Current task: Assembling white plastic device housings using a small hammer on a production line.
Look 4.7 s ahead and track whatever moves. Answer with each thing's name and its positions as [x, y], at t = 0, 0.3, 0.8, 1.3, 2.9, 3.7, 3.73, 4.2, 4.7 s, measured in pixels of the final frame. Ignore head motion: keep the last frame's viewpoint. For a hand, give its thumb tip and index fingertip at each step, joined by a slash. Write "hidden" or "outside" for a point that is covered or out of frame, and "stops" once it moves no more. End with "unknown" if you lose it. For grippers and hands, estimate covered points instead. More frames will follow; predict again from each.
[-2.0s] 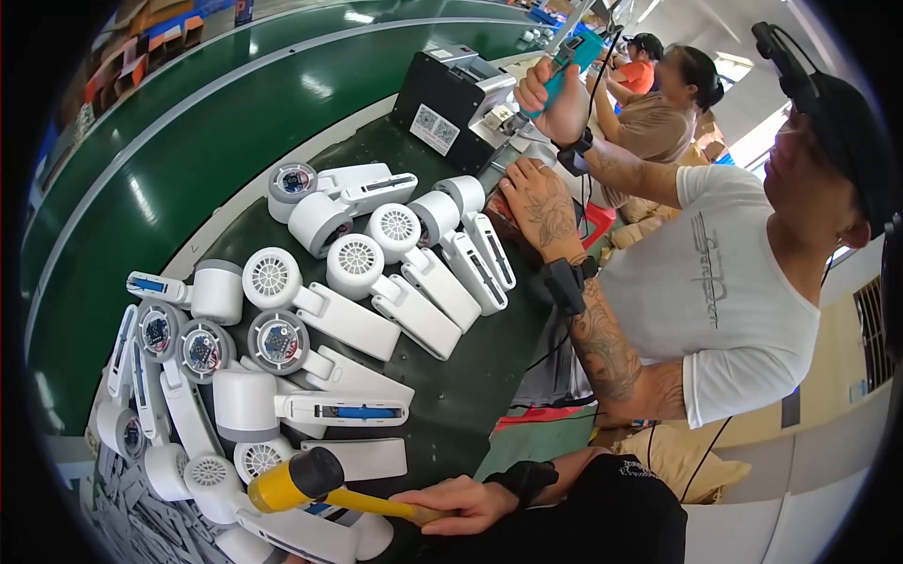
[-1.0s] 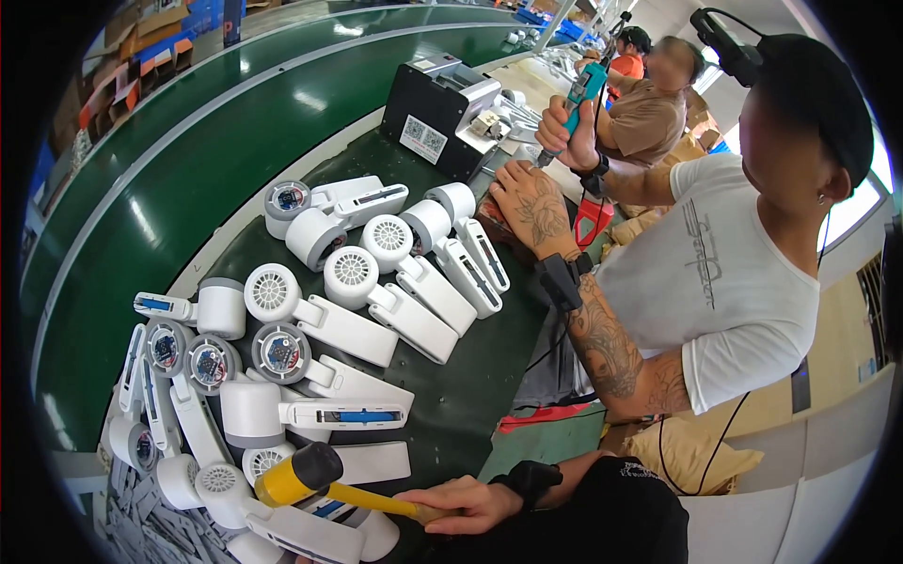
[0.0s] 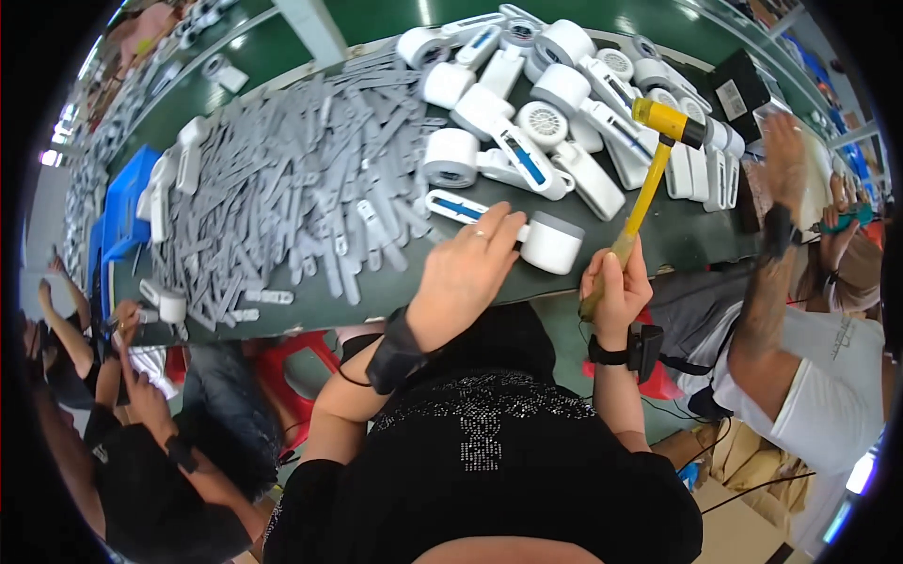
yellow-handled mallet: [642, 204] [609, 238] [608, 236] [579, 240] [575, 283] [592, 274] [584, 279] [558, 296] [545, 301]
left hand: [512, 255]/[521, 219] [477, 242]/[487, 206] [500, 271]/[491, 244] [388, 210]/[364, 192] [493, 263]/[497, 232] [493, 254]/[496, 245] [493, 254]/[496, 244] [489, 270]/[474, 251] [483, 270]/[448, 213]
right hand: [605, 257]/[622, 221] [576, 297]/[593, 256] [584, 286]/[601, 244] [559, 302]/[572, 260] [590, 351]/[600, 309] [606, 345]/[616, 304] [608, 345]/[620, 304] [585, 362]/[592, 323] [568, 365]/[570, 325]

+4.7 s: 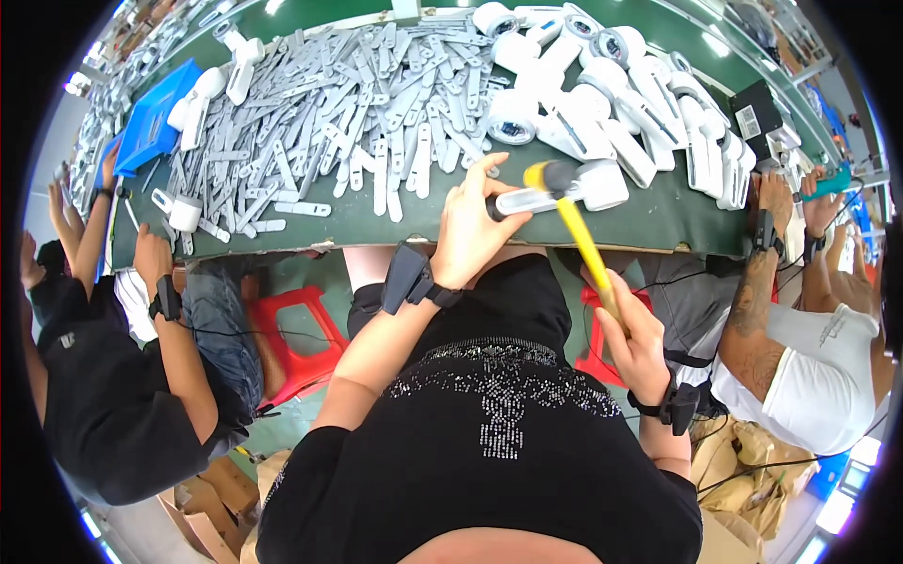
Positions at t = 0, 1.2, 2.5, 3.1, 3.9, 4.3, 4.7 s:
yellow-handled mallet: [584, 247] [587, 246] [552, 207] [566, 189] [562, 177] [555, 177] [557, 195]
left hand: [525, 216]/[504, 156] [529, 217]/[521, 177] [424, 148]/[409, 143] [279, 161]/[273, 159] [243, 138]/[234, 144] [243, 135]/[237, 140] [206, 116]/[201, 120]
right hand: [598, 313]/[606, 271] [592, 316]/[600, 276] [554, 273]/[559, 237] [560, 252]/[566, 218] [556, 234]/[564, 200] [551, 234]/[557, 198] [553, 252]/[559, 215]

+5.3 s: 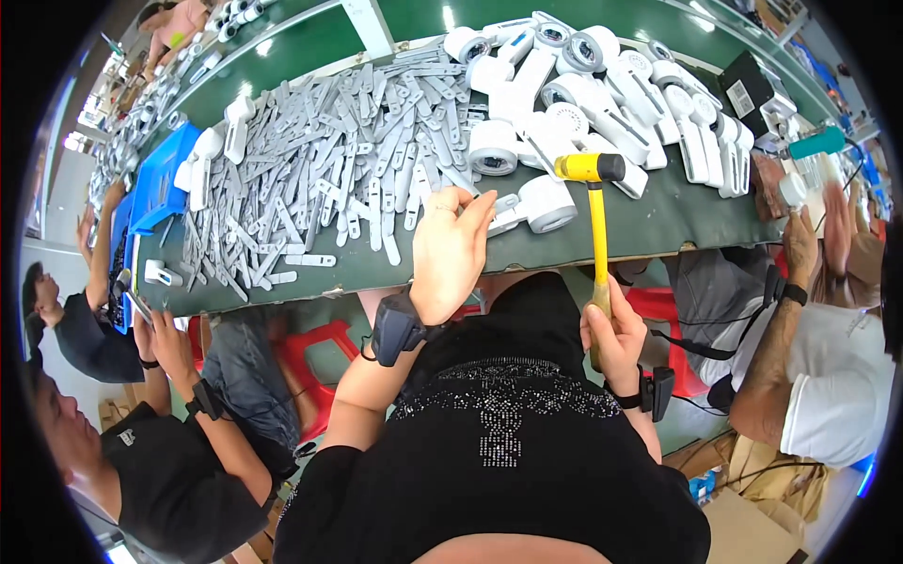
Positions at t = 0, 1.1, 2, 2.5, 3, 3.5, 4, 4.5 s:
yellow-handled mallet: [600, 240] [564, 250] [545, 253] [543, 260] [508, 278] [552, 264] [517, 280] [614, 219]
white fan housing: [519, 211] [515, 214] [512, 217] [507, 214] [515, 211] [511, 219] [515, 213] [514, 233]
grey plastic cover strip: [487, 220] [479, 224] [476, 229] [469, 228] [489, 222] [477, 232] [492, 222] [480, 245]
left hand: [491, 216]/[493, 198] [486, 225]/[487, 215] [481, 243]/[467, 225] [478, 242]/[453, 198] [479, 243]/[436, 189] [482, 246]/[440, 192] [475, 245]/[443, 194] [463, 253]/[472, 215]
right hand: [590, 307]/[599, 268] [595, 316]/[601, 270] [590, 321]/[594, 275] [581, 329]/[581, 285] [555, 332]/[548, 288] [580, 331]/[584, 289] [559, 339]/[559, 296] [602, 291]/[612, 249]

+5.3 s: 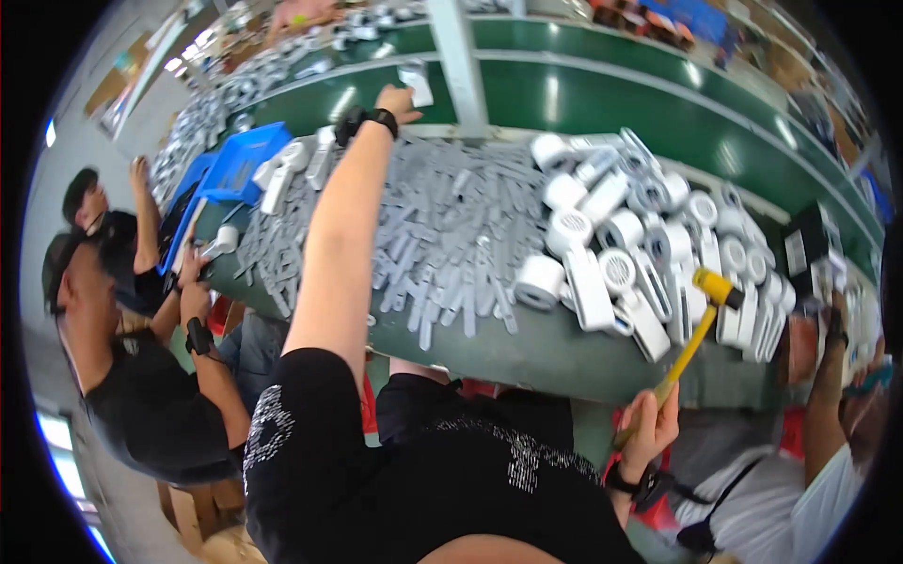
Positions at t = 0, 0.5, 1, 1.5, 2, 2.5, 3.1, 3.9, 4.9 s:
yellow-handled mallet: [686, 352] [698, 382] [692, 387] [685, 392] [709, 393] [684, 332] [699, 347] [686, 342] [704, 361]
white fan housing: [415, 85] [474, 89] [474, 89] [474, 89] [474, 89] hidden hidden hidden hidden
bunch of white fan housings: [581, 279] [645, 297] [655, 306] [658, 312] [650, 265] [361, 105] [307, 129] hidden hidden
bunch of white fan housings: hidden hidden hidden hidden hidden hidden [649, 248] [649, 248] [677, 304]
left hand: [429, 101]/[426, 96] [599, 318]/[656, 296] [598, 311]/[651, 315] [610, 316]/[672, 321] [633, 287]/[698, 286] [384, 112]/[394, 75] [321, 136]/[326, 107] [308, 104]/[307, 86] [646, 295]/[680, 288]
right hand: [649, 397]/[670, 371] [656, 418]/[681, 395] unknown

